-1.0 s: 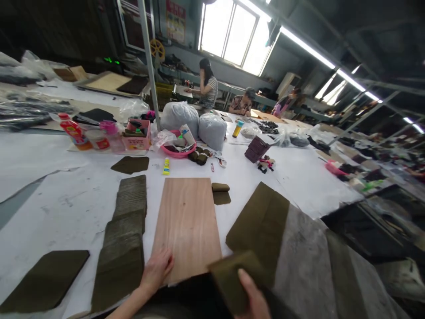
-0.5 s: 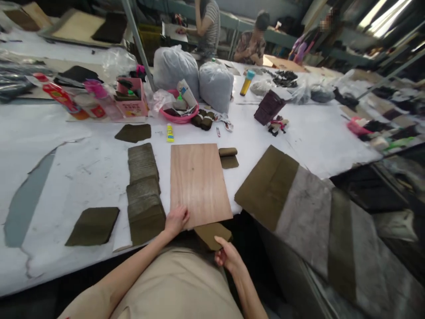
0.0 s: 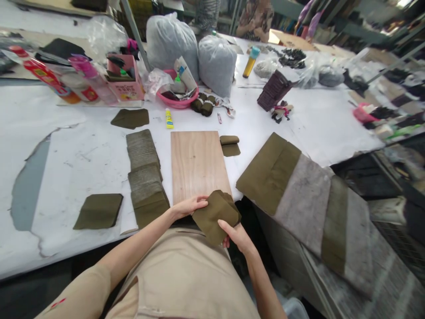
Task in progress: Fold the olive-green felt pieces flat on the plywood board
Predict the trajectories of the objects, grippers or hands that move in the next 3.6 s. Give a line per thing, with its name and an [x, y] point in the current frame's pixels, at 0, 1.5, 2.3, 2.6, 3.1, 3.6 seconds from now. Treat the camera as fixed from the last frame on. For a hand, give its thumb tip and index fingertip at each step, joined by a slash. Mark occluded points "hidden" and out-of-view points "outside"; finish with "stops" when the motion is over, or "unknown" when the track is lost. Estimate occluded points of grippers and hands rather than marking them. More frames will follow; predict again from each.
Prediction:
stack of olive-green felt pieces: [216, 215] [216, 199] [220, 195] [221, 200] [226, 203] [222, 216]
left hand: [207, 203]/[212, 199] [213, 201]/[215, 195] [219, 206]/[224, 200] [221, 218]/[224, 205] [216, 205]/[223, 202] [220, 207]/[225, 205]
right hand: [219, 221]/[220, 230] [221, 197]/[223, 192] [225, 195]/[221, 197] [226, 199]/[225, 199] [234, 200]/[229, 202] [228, 213]/[225, 208]

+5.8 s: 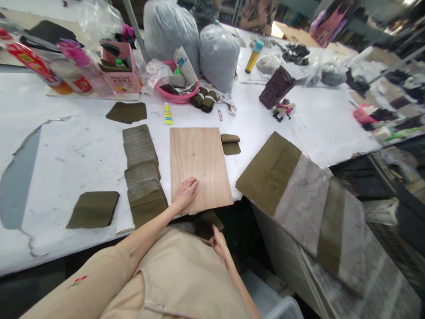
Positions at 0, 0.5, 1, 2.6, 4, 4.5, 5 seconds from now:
stack of olive-green felt pieces: hidden hidden [212, 227] [217, 215] hidden [218, 219] [226, 207]
left hand: [195, 190]/[200, 182] [195, 190]/[200, 182] [195, 190]/[200, 182] [220, 214]/[221, 207] [199, 188]/[201, 187] [202, 187]/[203, 186] [214, 205]/[222, 218]

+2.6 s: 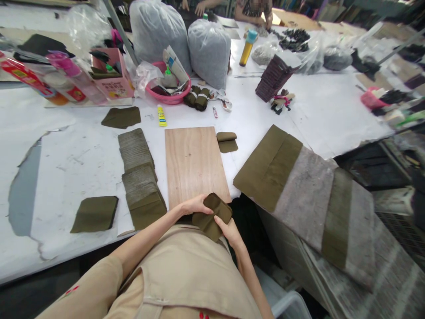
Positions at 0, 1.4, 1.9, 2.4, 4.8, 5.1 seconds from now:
stack of olive-green felt pieces: [213, 215] hidden [215, 218] [221, 207] [312, 210] [280, 208]
left hand: [215, 214]/[217, 207] [196, 188]/[198, 188] [198, 187]/[199, 186] [209, 205]/[218, 218] [192, 190]/[194, 189] [192, 191]/[194, 189]

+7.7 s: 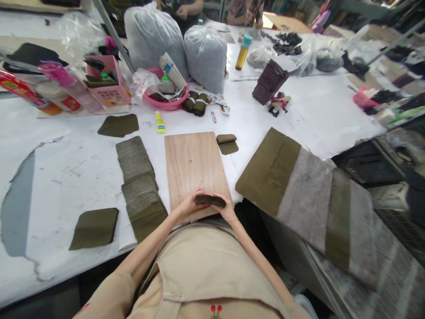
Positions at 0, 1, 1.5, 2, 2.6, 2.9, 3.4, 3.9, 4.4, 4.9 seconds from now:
stack of olive-green felt pieces: [210, 201] [209, 198] [207, 198] [210, 197] [209, 198] [211, 198] [212, 198] [216, 193] [222, 190] [227, 193]
left hand: [208, 206]/[209, 200] [209, 203]/[209, 196] [208, 203]/[209, 196] [208, 202]/[208, 197] [209, 200]/[209, 196] [203, 194]/[205, 189] [210, 195]/[210, 190] [217, 189]/[215, 188] [221, 185]/[219, 185] [227, 186]/[220, 183]
right hand: [212, 206]/[212, 195] [212, 203]/[217, 188] [211, 204]/[216, 186] [215, 202]/[221, 186] [214, 199]/[215, 196] [218, 197]/[218, 193] [218, 197]/[217, 194] [224, 190]/[222, 186] [230, 184]/[226, 183] [232, 183]/[227, 182]

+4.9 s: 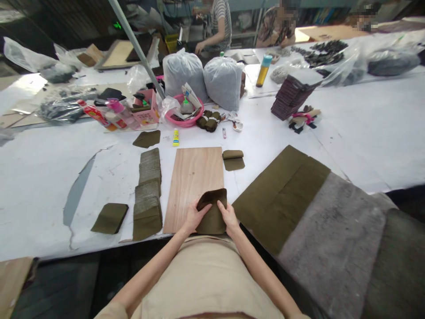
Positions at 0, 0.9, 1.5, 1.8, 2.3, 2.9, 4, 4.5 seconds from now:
stack of olive-green felt pieces: [212, 212] [207, 209] [194, 192] [186, 185] [186, 178] [181, 163] [182, 160] [181, 160]
left hand: [211, 205]/[209, 200] [207, 204]/[209, 206] [192, 188]/[192, 187] [186, 180]/[188, 181] [184, 171]/[184, 169] [180, 158]/[179, 157] [178, 156]/[172, 151] [178, 156]/[172, 152]
right hand: [219, 201]/[217, 200] [211, 204]/[212, 200] [197, 186]/[199, 185] [189, 179]/[193, 177] [189, 171]/[191, 172] [185, 159]/[188, 157] [187, 156]/[188, 152] [187, 155]/[187, 153]

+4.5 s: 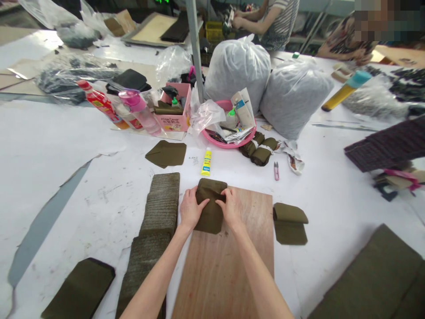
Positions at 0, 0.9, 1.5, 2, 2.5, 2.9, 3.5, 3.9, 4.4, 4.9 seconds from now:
stack of olive-green felt pieces: [210, 206] [208, 213] [209, 210] [211, 219] [218, 267] [223, 294] outside outside outside outside
left hand: [206, 198]/[198, 187] [209, 200]/[207, 198] [207, 201]/[205, 198] [207, 209]/[206, 200] [217, 253]/[216, 241] [224, 287]/[225, 274] outside outside outside outside
right hand: [220, 199]/[221, 197] [218, 203]/[219, 200] [218, 204]/[220, 201] [219, 210]/[217, 207] [229, 251]/[223, 245] [239, 292]/[234, 279] outside outside outside outside

